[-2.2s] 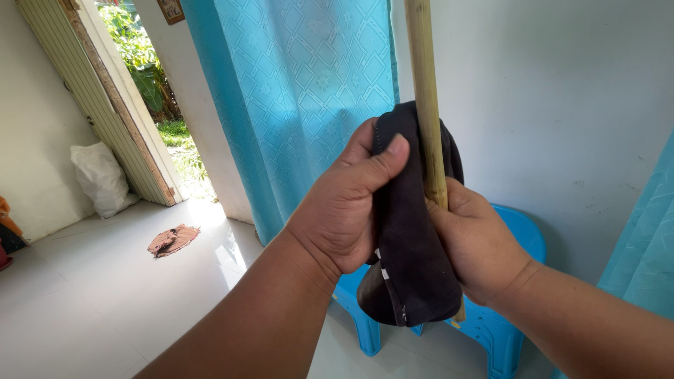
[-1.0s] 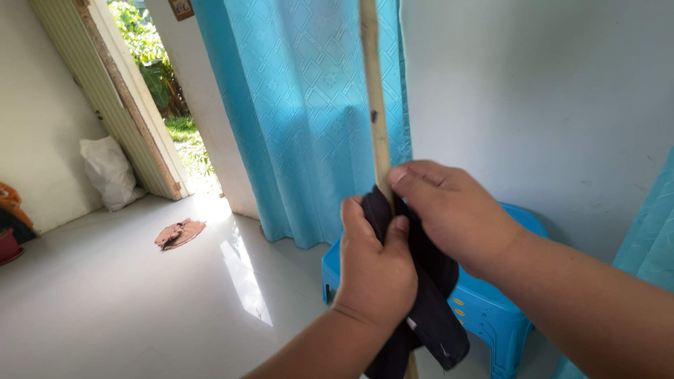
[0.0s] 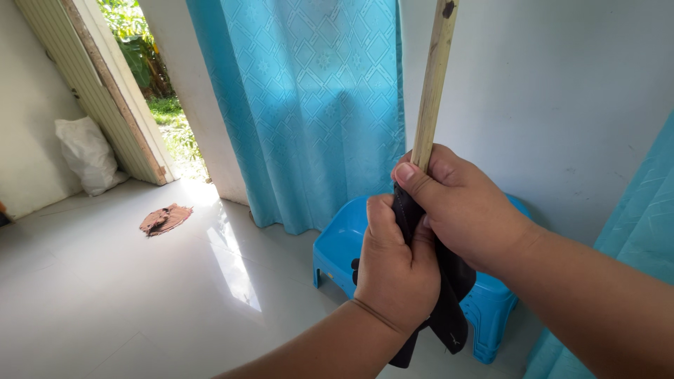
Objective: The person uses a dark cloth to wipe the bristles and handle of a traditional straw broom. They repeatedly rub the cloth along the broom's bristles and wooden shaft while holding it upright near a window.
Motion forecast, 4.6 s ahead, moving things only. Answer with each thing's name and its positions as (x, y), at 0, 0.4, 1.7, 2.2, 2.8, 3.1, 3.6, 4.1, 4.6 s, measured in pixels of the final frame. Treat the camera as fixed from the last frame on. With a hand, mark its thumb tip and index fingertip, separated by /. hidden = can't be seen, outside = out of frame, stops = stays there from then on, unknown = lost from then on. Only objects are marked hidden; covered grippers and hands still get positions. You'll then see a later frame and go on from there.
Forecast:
dark cloth with white stripes: (444, 286) (443, 311) (426, 291) (446, 292) (476, 289) (467, 291) (472, 271) (470, 273) (487, 279)
bamboo broom handle: (428, 116) (462, 131) (383, 102) (422, 97) (447, 100) (465, 102) (480, 87) (460, 88) (459, 77)
left hand: (429, 220)/(410, 210) (423, 262)/(406, 249) (414, 207)/(389, 189) (427, 256)/(411, 238) (447, 223)/(442, 212) (450, 228)/(436, 213) (437, 192)/(456, 156) (449, 160)/(456, 154) (443, 171)/(454, 170)
right hand: (400, 165)/(397, 184) (439, 127)/(437, 145) (372, 147)/(369, 169) (401, 102)/(399, 128) (424, 104)/(423, 131) (443, 101)/(446, 133) (468, 103)/(458, 139) (447, 104)/(438, 145) (448, 79)/(441, 136)

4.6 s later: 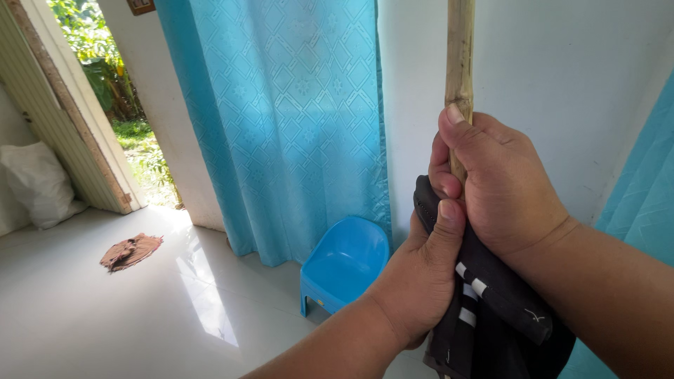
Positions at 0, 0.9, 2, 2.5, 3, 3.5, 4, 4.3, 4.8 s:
dark cloth with white stripes: (495, 305) (533, 309) outside hidden hidden hidden hidden hidden outside
bamboo broom handle: (459, 105) (568, 79) hidden hidden hidden hidden hidden hidden hidden
left hand: (448, 198)/(447, 194) (514, 194)/(542, 225) outside unknown
right hand: (450, 107)/(441, 162) (561, 82)/(528, 139) unknown

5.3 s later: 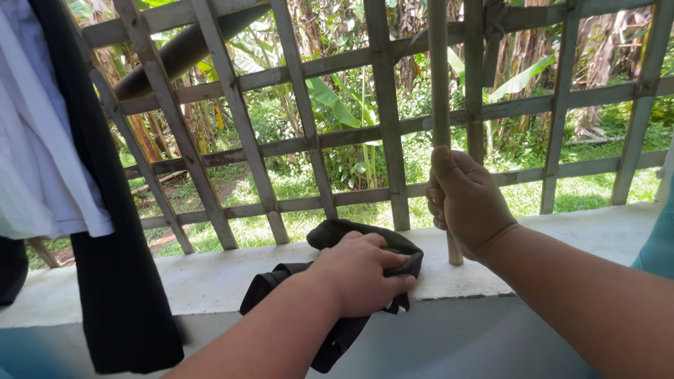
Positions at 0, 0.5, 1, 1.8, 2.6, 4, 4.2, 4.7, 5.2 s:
dark cloth with white stripes: (332, 290) (302, 315) (301, 296) (285, 304) (312, 277) (271, 333) (183, 351) (284, 319) (194, 307)
bamboo broom handle: (441, 130) (447, 129) (454, 131) (461, 137) (469, 140) (469, 136) (437, 137) (338, 148) (338, 145)
left hand: (408, 284)/(407, 261) (352, 281)/(347, 277) (365, 262)/(353, 245) (325, 241)/(308, 237) (344, 208)/(327, 204) (305, 292)/(299, 278) (212, 300)/(193, 287) (293, 268)/(282, 260) (216, 251)/(196, 244)
right hand: (440, 150)/(437, 184) (446, 146)/(441, 181) (454, 142)/(447, 175) (461, 139)/(453, 174) (467, 129)/(460, 165) (462, 139)/(455, 167) (432, 135)/(427, 168) (331, 155)/(333, 185) (336, 147)/(331, 183)

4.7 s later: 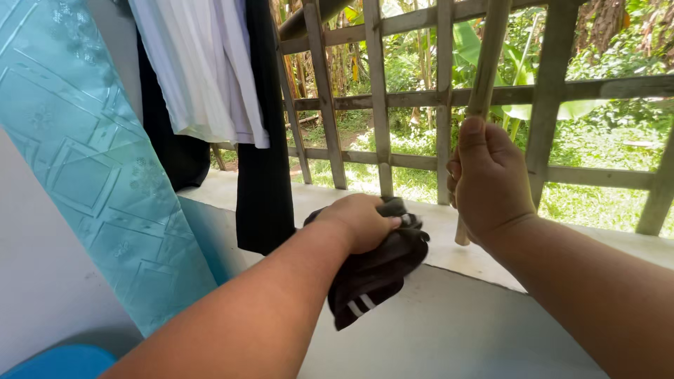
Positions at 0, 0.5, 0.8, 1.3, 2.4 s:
dark cloth with white stripes: (377, 263) (310, 228) (391, 249) (345, 235) (256, 227)
bamboo broom handle: (478, 114) (478, 111) (470, 108) (469, 108) (462, 113)
left hand: (397, 223)/(388, 214) (336, 189)/(322, 180) (414, 226)/(424, 216) (357, 206)/(361, 203) (287, 190)/(276, 183)
right hand: (468, 119)/(460, 151) (475, 113)/(458, 150) (467, 113)/(449, 149) stops

